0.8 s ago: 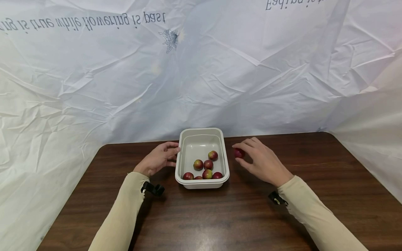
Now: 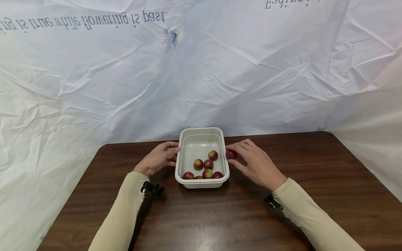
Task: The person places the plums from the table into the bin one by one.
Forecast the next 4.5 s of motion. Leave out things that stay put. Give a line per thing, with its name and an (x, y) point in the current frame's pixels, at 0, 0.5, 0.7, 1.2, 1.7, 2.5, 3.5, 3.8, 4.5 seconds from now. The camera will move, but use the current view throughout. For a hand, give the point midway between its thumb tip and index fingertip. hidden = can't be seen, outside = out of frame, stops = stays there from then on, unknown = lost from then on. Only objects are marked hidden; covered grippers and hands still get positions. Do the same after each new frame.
dark red plum: (231, 154) (226, 155) (226, 155) (222, 160) (216, 165) stops
right hand: (229, 156) (225, 157) (224, 157) (220, 162) (222, 160) (238, 148) (253, 150) (257, 152) (266, 161)

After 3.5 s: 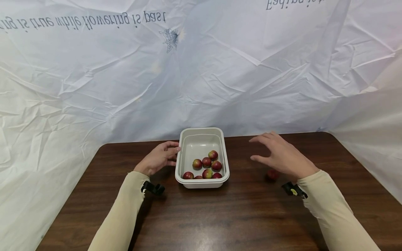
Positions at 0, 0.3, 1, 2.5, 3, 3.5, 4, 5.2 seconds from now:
red and yellow plum: (272, 174) (272, 174) (272, 174) (271, 172) (270, 168) (269, 162) (269, 156) (259, 145)
right hand: (253, 151) (257, 153) (266, 162) (274, 179) (272, 177) (270, 169) (267, 162) (257, 148)

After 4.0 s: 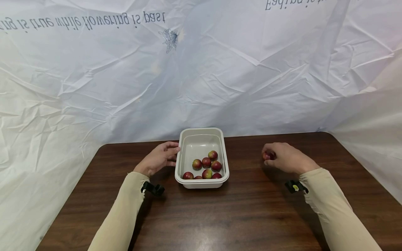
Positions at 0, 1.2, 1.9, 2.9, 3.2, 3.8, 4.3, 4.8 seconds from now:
red and yellow plum: (268, 155) (259, 145) (250, 144) (237, 149) (234, 151) (228, 155) (223, 160) (208, 159)
right hand: (267, 162) (257, 148) (249, 147) (236, 151) (233, 153) (227, 158) (222, 162) (221, 163)

